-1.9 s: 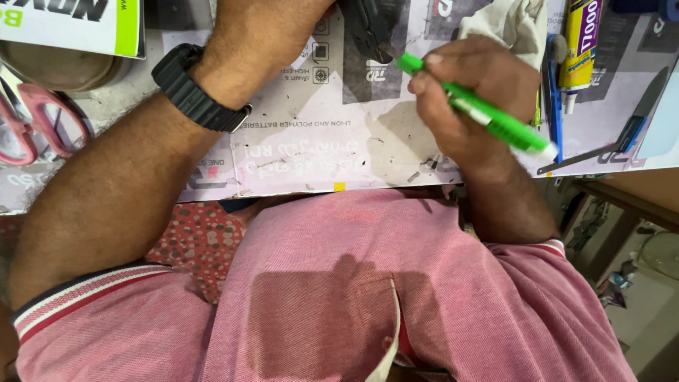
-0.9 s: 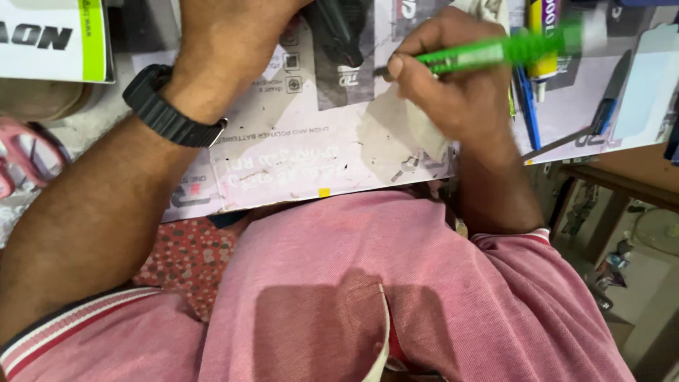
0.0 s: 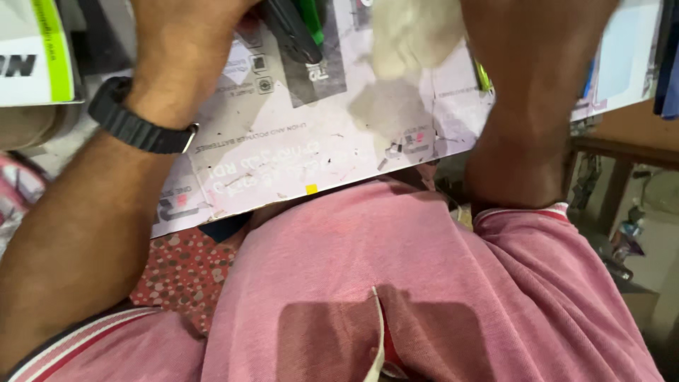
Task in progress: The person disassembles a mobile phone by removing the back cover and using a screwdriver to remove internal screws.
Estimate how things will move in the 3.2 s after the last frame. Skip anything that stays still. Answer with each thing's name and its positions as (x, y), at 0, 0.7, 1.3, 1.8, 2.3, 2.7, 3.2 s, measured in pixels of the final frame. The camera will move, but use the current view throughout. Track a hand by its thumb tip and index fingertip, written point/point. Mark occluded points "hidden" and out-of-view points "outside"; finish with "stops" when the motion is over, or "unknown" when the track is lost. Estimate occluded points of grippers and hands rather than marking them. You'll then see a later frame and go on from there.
black mobile phone: hidden (296, 18) (284, 20) (280, 28) (274, 15) (271, 11) outside
yellow-green screwdriver: (483, 74) (483, 74) (495, 46) (413, 39) (413, 39) (413, 20) (409, 21)
yellow glue tube: (518, 23) (518, 23) (510, 36) (504, 47) hidden hidden hidden
thin metal saw blade: (548, 116) (548, 116) (548, 116) (548, 116) (548, 116) (548, 116) (517, 110)

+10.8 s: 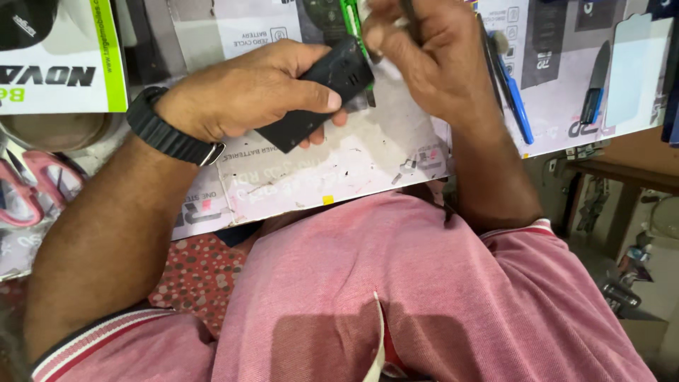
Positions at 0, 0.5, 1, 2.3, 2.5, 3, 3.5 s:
black mobile phone: (315, 95) (313, 79) (309, 63) (285, 54) (282, 53) (259, 52) (249, 53)
black phone back cover: (315, 95) (315, 81) (309, 63) (285, 54) (282, 53) (259, 52) (249, 53)
blue toothbrush: (512, 95) hidden hidden (499, 83) (437, 84) (394, 87) (394, 87)
thin metal saw blade: (410, 16) hidden hidden (397, 58) stops
black and blue pry tool: (595, 90) (595, 90) (595, 90) (595, 90) (595, 90) (563, 101) (544, 107)
left hand: (338, 95)/(349, 96) (330, 60)/(341, 67) (301, 13)/(331, 43) (274, 15)/(309, 36) (273, 14)/(307, 38) (246, 15)/(278, 42) (243, 14)/(272, 42)

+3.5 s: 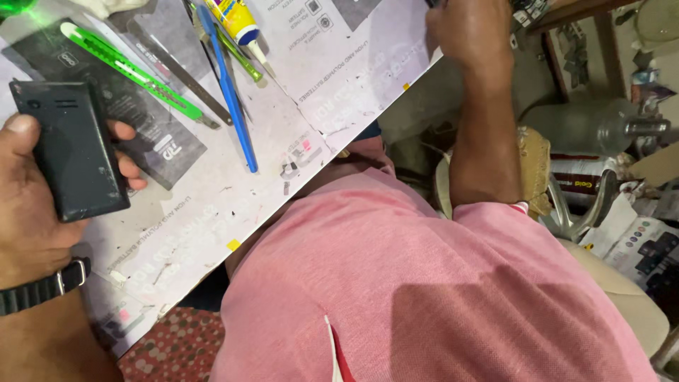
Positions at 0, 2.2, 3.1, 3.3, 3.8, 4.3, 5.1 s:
black mobile phone: (72, 151) (84, 149) (107, 138) (102, 133) (93, 128) (75, 122) (84, 135)
black phone back cover: (72, 151) (84, 149) (104, 140) (99, 136) (94, 131) (115, 138) (140, 114)
green utility knife: (133, 72) (133, 72) (133, 72) (129, 78) (95, 129) stops
black and blue pry tool: (435, 4) (171, 107) stops
left hand: (29, 126)/(94, 122) (31, 115)/(98, 107) (33, 78)/(121, 89) (22, 77)/(109, 82) (43, 111)/(100, 77) (47, 117)/(93, 78) (21, 94)/(66, 87)
right hand: (445, 16)/(449, 8) outside (208, 83)/(181, 76) (186, 96)/(166, 92) (118, 105)/(85, 58) (135, 107)/(125, 73) (148, 118)/(104, 39)

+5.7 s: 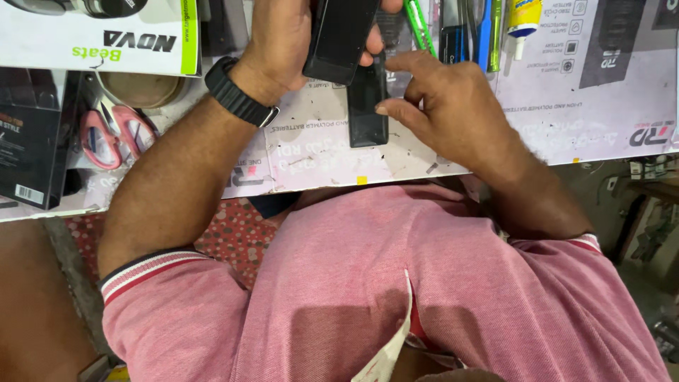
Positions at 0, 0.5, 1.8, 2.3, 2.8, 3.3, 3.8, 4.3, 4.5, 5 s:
black mobile phone: (341, 34) (343, 39) hidden (342, 42) (386, 63) (385, 63) (380, 53) (388, 52) stops
black phone back cover: (367, 102) (356, 106) (312, 10) stops
yellow-green screwdriver: (495, 36) (495, 36) (495, 36) (495, 36) (495, 36) (495, 36) (495, 36) (519, 39) (522, 39) (528, 47)
left hand: outside outside/(375, 10) unknown
right hand: (377, 114)/(389, 65) (357, 124)/(360, 85) (368, 133)/(370, 79) (368, 51)/(377, 42) (451, 66)/(463, 39) (473, 57)/(485, 46) (503, 53)/(508, 53) (511, 62)/(520, 52) (510, 62)/(514, 37) (523, 93)/(512, 84)

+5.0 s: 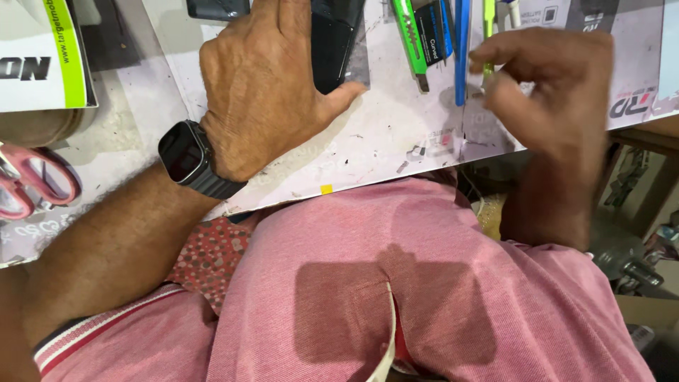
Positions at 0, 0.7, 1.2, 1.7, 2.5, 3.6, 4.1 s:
black mobile phone: (333, 40) (339, 46) (330, 58) (327, 58) (324, 62) (322, 63) hidden
yellow-green screwdriver: (489, 30) (427, 28) (405, 17) (396, 18) (379, 26) (368, 22) (368, 21)
left hand: (356, 89)/(298, 1) (348, 102)/(307, 9) (300, 114)/(320, 1) (297, 115)/outside (297, 113)/(320, 21) (300, 122)/(334, 12) unknown
right hand: (490, 72)/(477, 62) (452, 22)/(436, 5) outside/(430, 4) (438, 8)/outside (396, 30)/(397, 28) outside outside/(392, 1)

